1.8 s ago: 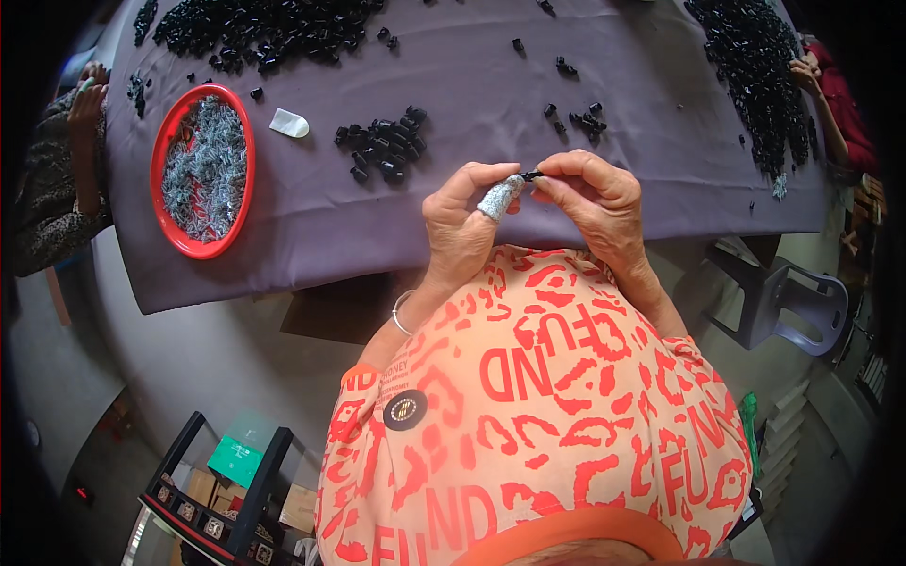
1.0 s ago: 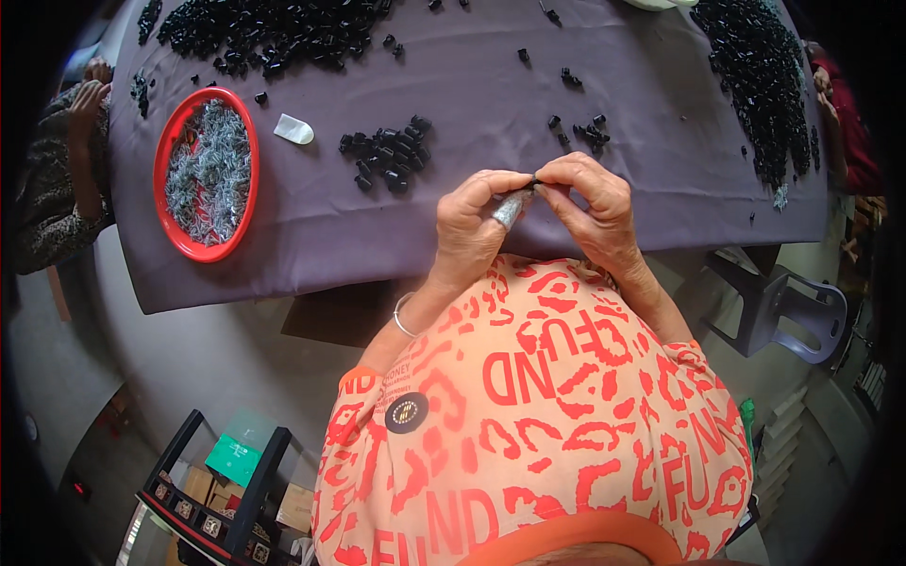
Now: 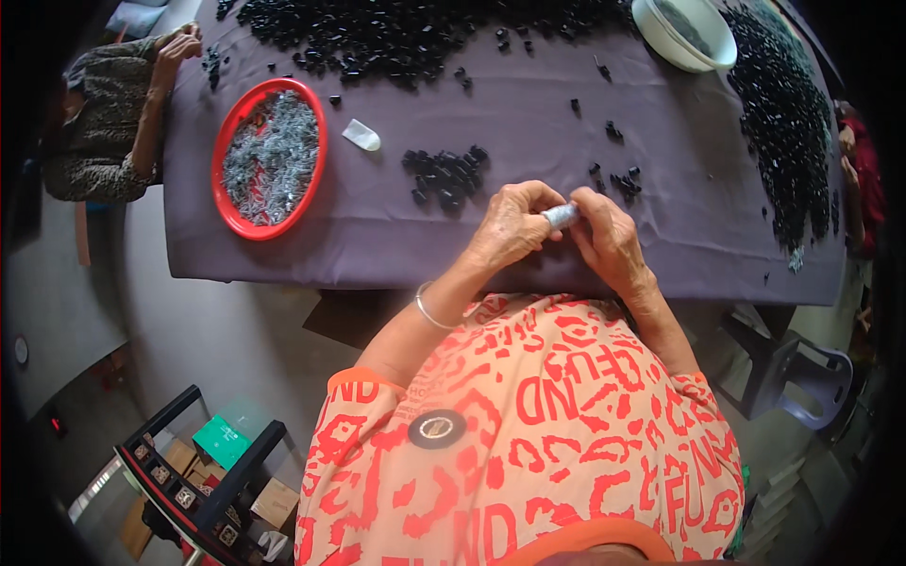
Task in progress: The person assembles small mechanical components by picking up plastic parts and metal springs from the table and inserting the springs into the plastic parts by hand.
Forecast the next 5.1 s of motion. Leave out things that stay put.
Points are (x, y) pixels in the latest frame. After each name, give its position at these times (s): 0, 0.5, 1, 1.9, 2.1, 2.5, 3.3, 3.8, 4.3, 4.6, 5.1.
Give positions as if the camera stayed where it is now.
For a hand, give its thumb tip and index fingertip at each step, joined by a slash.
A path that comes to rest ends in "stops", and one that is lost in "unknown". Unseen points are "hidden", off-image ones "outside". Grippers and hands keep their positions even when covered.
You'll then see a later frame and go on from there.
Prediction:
bunch of small metal springs: hidden hidden hidden hidden hidden hidden hidden hidden hidden (690, 38) (632, 104)
left hand: (566, 207)/(562, 206) (561, 221)/(555, 207) (551, 215)/(544, 209) (435, 178)/(433, 162) (518, 190)/(523, 175) (568, 184)/(571, 170) (559, 180)/(559, 156) (558, 179)/(562, 162) (598, 162)/(605, 139) (599, 179)/(608, 161) (584, 200)/(591, 183)
right hand: (576, 218)/(573, 195) (527, 228)/(524, 173) (518, 229)/(512, 177) (611, 160)/(614, 141) (622, 175)/(622, 164) (586, 158)/(585, 143) (606, 128)/(602, 112) (665, 49)/(656, 17) (666, 41)/(655, 27) (681, 28)/(676, 20) (630, 102)/(619, 86)

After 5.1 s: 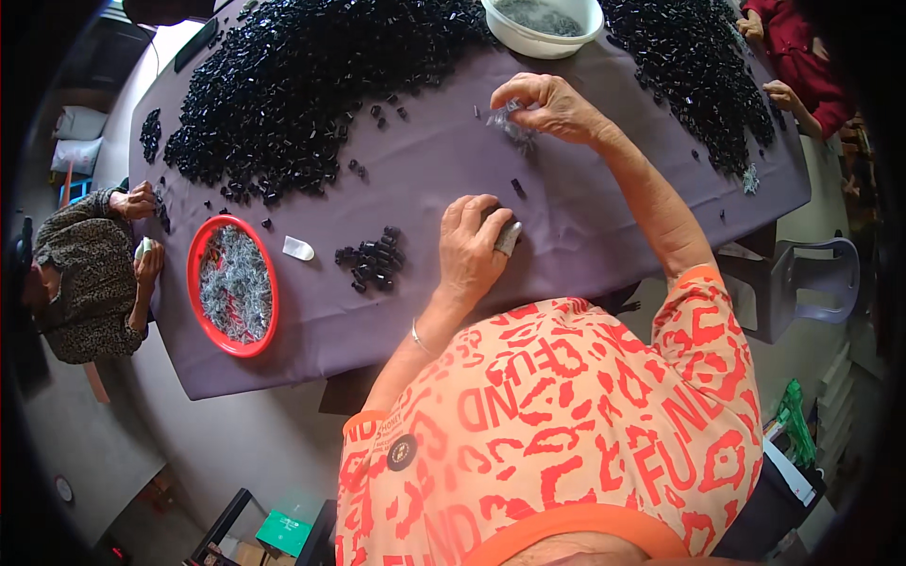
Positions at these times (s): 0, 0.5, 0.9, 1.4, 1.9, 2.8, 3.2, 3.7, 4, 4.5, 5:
left hand: (507, 230)/(505, 214) (513, 236)/(506, 228) (513, 238)/(507, 231) (494, 234)/(486, 222) (481, 215)/(477, 201) (485, 253)/(472, 232) (491, 245)/(476, 228) (344, 213)/(331, 199) (350, 161)/(327, 144) (458, 172)/(424, 140) (354, 274)/(327, 259)
right hand: (516, 118)/(500, 108) (507, 150)/(496, 142) (544, 164)/(536, 154) (527, 183)/(518, 170) (535, 189)/(526, 174) (476, 285)/(453, 280) outside (630, 553)/(653, 510) (617, 376)/(576, 362) (529, 206)/(519, 196) (523, 197)/(512, 184)

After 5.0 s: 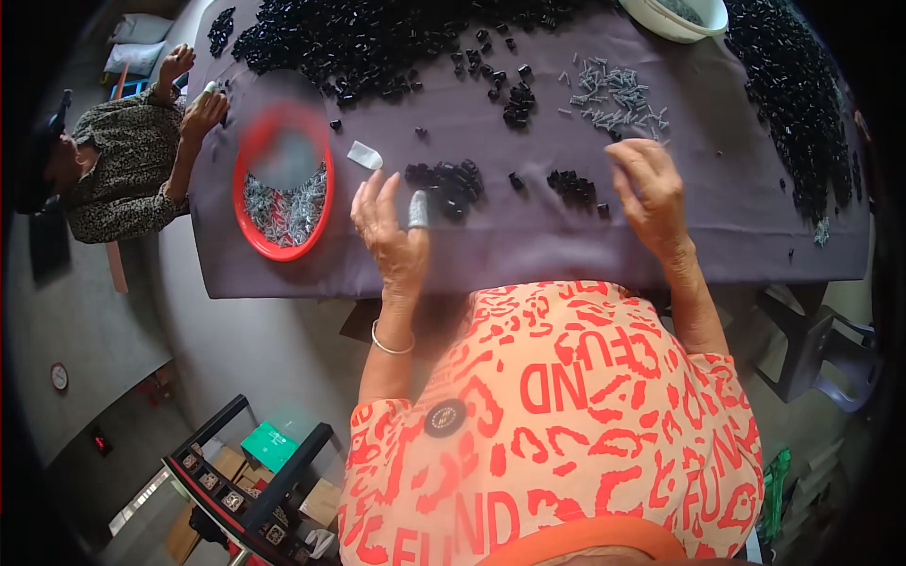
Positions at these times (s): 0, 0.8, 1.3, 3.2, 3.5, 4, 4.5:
left hand: (421, 196)/(397, 173) (450, 192)/(444, 171) (522, 206)/(528, 190) (487, 105)/(489, 92) (500, 100)/(497, 89) (504, 101)/(510, 84) (510, 99)/(509, 83)
right hand: (619, 165)/(613, 149) (538, 185)/(536, 169) (561, 209)/(565, 179) unknown

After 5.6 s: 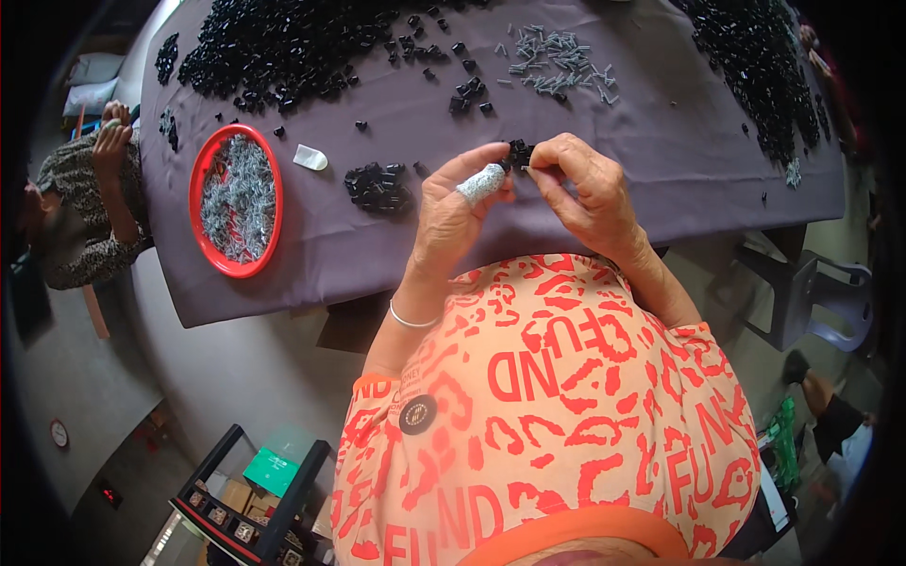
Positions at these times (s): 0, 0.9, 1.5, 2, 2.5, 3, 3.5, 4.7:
black plastic clip half: (505, 164) (504, 182) (513, 180) (514, 187) (512, 190) (522, 142) (530, 97) (530, 97)
small metal spring: (527, 168) (528, 179) (523, 184) (518, 188) (514, 189) (572, 131) hidden (524, 194)
left hand: (491, 172)/(499, 149) (488, 187)/(496, 166) (488, 179)/(501, 164) (500, 193)/(507, 175) (499, 197)/(505, 180) (539, 123)/(539, 104) (483, 114)/(482, 105) (492, 196)/(500, 186)

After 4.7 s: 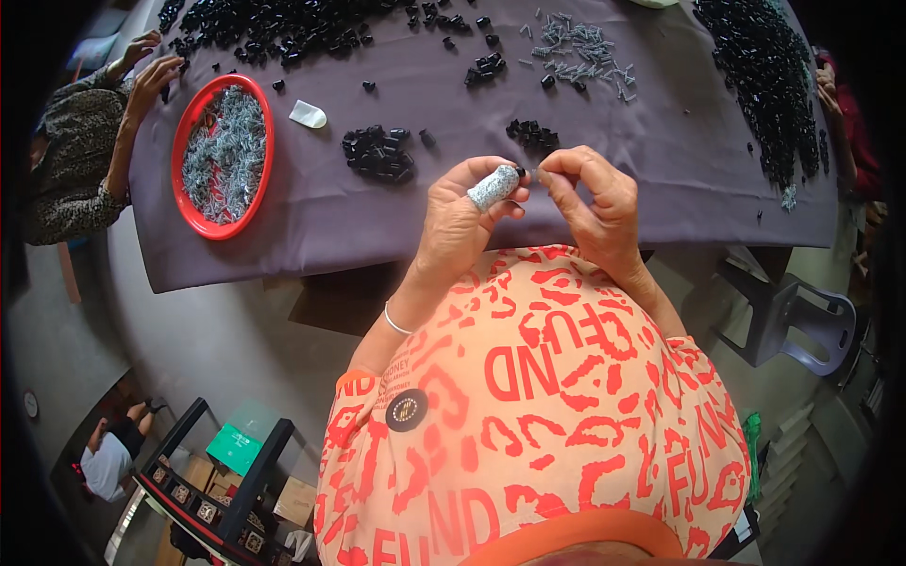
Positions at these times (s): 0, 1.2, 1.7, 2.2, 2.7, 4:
black plastic clip half: (548, 82) (548, 82) (546, 78) (558, 118) (553, 143) (530, 172)
small metal spring: (538, 174) (524, 173) (515, 168) (514, 165) (517, 164) hidden
left hand: (499, 174)/(508, 166) (489, 170)/(504, 164) (465, 167)/(500, 160) (470, 158)/(495, 158) (468, 171)/(497, 153) (508, 180)/(513, 170)
right hand: (545, 176)/(546, 168) (539, 171)/(539, 162) (559, 87)/(549, 72) (562, 128)/(558, 105) (560, 149)/(557, 131) (538, 185)/(539, 169)

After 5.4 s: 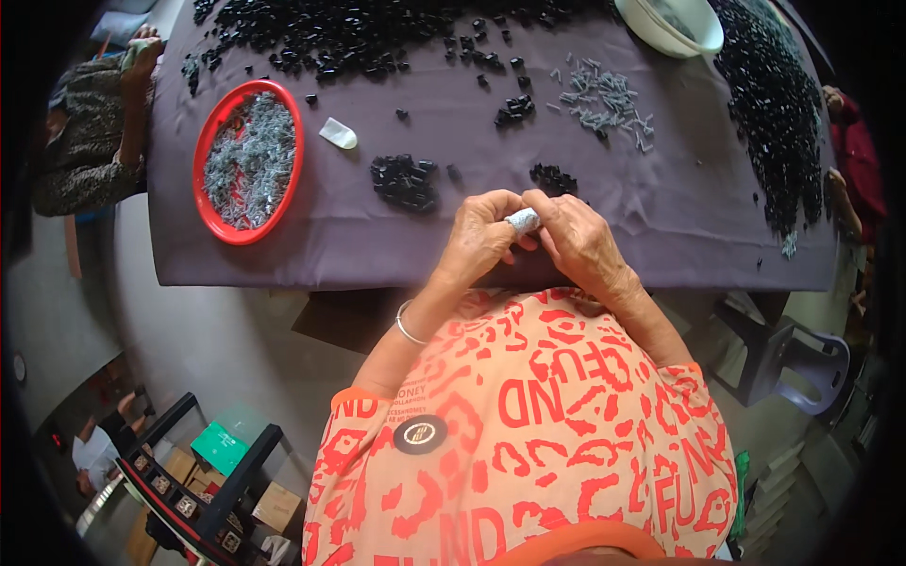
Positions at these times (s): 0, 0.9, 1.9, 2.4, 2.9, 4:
black plastic clip half: (602, 136) (602, 136) (600, 150) (604, 182) (613, 170) (581, 167)
left hand: (529, 216)/(535, 215) (507, 241)/(504, 235) (469, 186)/(469, 170) (536, 213)/(537, 201) (496, 124)/(490, 106) (504, 145)/(503, 128)
right hand: (544, 227)/(528, 193) (475, 265)/(460, 207) (597, 158)/(600, 145) (599, 192)/(606, 176) (615, 170)/(615, 157) (579, 170)/(580, 166)

